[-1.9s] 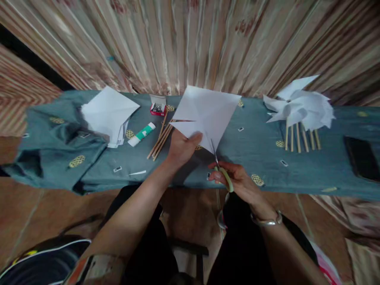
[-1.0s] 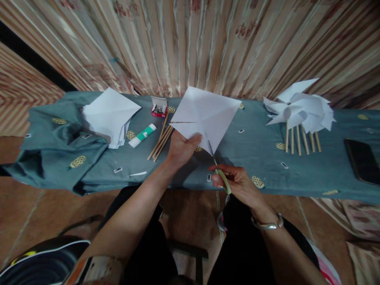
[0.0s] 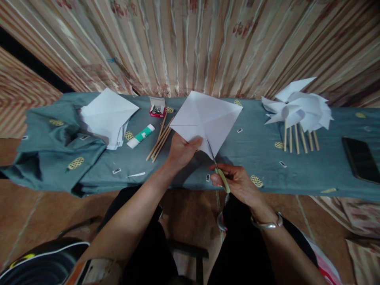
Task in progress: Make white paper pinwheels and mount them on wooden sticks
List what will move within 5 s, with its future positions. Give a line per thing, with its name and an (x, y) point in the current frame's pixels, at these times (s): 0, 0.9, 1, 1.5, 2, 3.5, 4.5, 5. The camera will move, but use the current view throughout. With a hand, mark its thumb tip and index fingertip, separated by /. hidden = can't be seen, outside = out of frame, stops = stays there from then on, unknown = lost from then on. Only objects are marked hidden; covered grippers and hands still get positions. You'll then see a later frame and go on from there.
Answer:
creased white paper square: (206, 122) (210, 126) (209, 126) (212, 129) (212, 129) (201, 124) (240, 134) (213, 130)
green-handled scissors: (217, 169) (219, 166) (219, 166) (219, 166) (219, 165) (250, 157) (277, 143) (249, 145)
left hand: (204, 138)/(199, 130) (207, 142)/(202, 136) (206, 142)/(202, 136) (208, 144)/(204, 138) (209, 145)/(204, 137) (200, 139)/(195, 131) (211, 135)/(217, 139) (197, 127)/(201, 129)
right hand: (208, 179)/(208, 173) (209, 177)/(209, 172) (209, 178)/(210, 173) (209, 176)/(208, 174) (208, 175)/(209, 172) (239, 160)/(236, 157) (255, 146)/(256, 142) (235, 147)/(233, 144)

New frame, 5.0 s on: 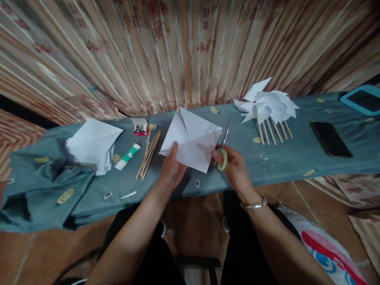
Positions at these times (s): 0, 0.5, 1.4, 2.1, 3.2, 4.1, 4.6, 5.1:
creased white paper square: (191, 140) (173, 128) (182, 132) stops
green-handled scissors: (223, 148) (203, 180) (204, 179) (204, 180) (204, 180) stops
left hand: (177, 140)/(182, 140) (157, 133)/(162, 129) (167, 136)/(170, 129) (166, 138)/(172, 130) (167, 136)/(169, 130) stops
right hand: (211, 152)/(212, 150) (195, 191)/(193, 187) (196, 187)/(196, 186) (196, 188)/(195, 185) (197, 188)/(195, 184) (197, 188)/(195, 185) (195, 191)/(195, 185) (193, 192)/(195, 184)

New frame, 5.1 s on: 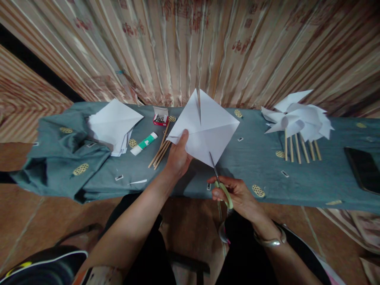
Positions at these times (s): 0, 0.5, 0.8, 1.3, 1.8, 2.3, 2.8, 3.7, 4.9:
creased white paper square: (204, 130) (207, 131) (208, 132) (207, 133) (211, 137) (213, 138) (214, 139) (212, 141) (226, 167)
green-handled scissors: (218, 181) (219, 180) (220, 180) (219, 178) (221, 178) (221, 177) (222, 175) (221, 175) (266, 163)
left hand: (187, 130)/(190, 122) (190, 133)/(194, 126) (191, 134)/(194, 126) (190, 134)/(196, 128) (194, 137)/(199, 133) (196, 138)/(200, 134) (197, 139)/(202, 136) (197, 140)/(201, 137) (217, 157)/(216, 155)
right hand: (209, 193)/(208, 185) (210, 190)/(208, 184) (209, 191)/(208, 182) (208, 188)/(208, 182) (210, 188)/(209, 183) (210, 187)/(209, 182) (211, 186)/(210, 183) (211, 182)/(217, 190) (247, 171)/(250, 160)

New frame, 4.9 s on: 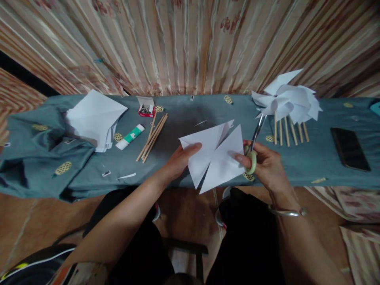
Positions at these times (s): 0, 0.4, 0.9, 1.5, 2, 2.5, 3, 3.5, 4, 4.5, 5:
creased white paper square: (214, 154) (216, 153) (220, 125) (198, 127) (180, 116) (187, 119) stops
green-handled scissors: (253, 147) (253, 148) (250, 135) (225, 138) (212, 170) (210, 168) stops
left hand: (204, 146)/(204, 143) (199, 137)/(208, 143) (203, 137)/(210, 132) (191, 130)/(189, 125) (171, 120)/(166, 106) (182, 123)/(180, 111) (182, 124)/(184, 121) (184, 125)/(183, 123) (183, 126)/(183, 125) (183, 126)/(182, 122) (181, 126)/(182, 118)
right hand: (234, 157)/(238, 146) (233, 156)/(236, 147) (229, 137)/(233, 133) (207, 143)/(212, 139) (203, 178)/(203, 177) (201, 173)/(201, 178) (201, 171)/(200, 177) (202, 173)/(200, 174) (202, 174)/(200, 174) (200, 174)/(201, 176) (200, 177)/(202, 174)

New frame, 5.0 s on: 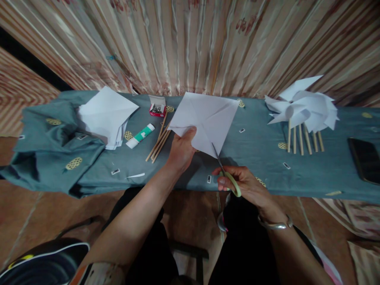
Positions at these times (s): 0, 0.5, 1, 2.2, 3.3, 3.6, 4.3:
creased white paper square: (204, 122) (203, 122) (202, 122) (208, 127) (210, 129) (213, 131) (214, 132)
left hand: (195, 128)/(197, 120) (195, 128)/(195, 125) (195, 128)/(195, 121) (202, 133)/(201, 130) (204, 138)/(202, 135) (206, 145)/(206, 143) (207, 146)/(207, 144)
right hand: (214, 182)/(213, 179) (213, 184)/(214, 179) (213, 185)/(214, 179) (213, 184)/(215, 180) (213, 182)/(217, 179) (213, 182)/(216, 180) (213, 182)/(220, 182)

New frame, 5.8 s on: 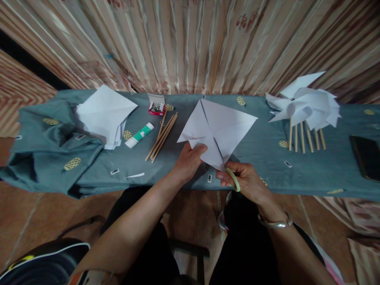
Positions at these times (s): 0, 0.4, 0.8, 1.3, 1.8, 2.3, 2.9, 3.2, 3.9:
creased white paper square: (215, 132) (214, 133) (203, 129) (215, 140) (209, 143) stops
green-handled scissors: (226, 166) (226, 167) (237, 176) (263, 149) (261, 146) (256, 142) (256, 138) (261, 130) (261, 130)
left hand: (209, 148)/(209, 148) (208, 147)/(208, 144) (201, 138)/(199, 133) (211, 146)/(209, 138) (207, 155)/(214, 147) (210, 158)/(214, 148) stops
right hand: (214, 178)/(227, 182) (213, 179)/(226, 182) (222, 185)/(221, 175) (257, 159)/(266, 151) (256, 155)/(264, 151) (252, 154)/(259, 149) (256, 148)/(257, 148) (227, 141)/(236, 131) (217, 138)/(228, 124)

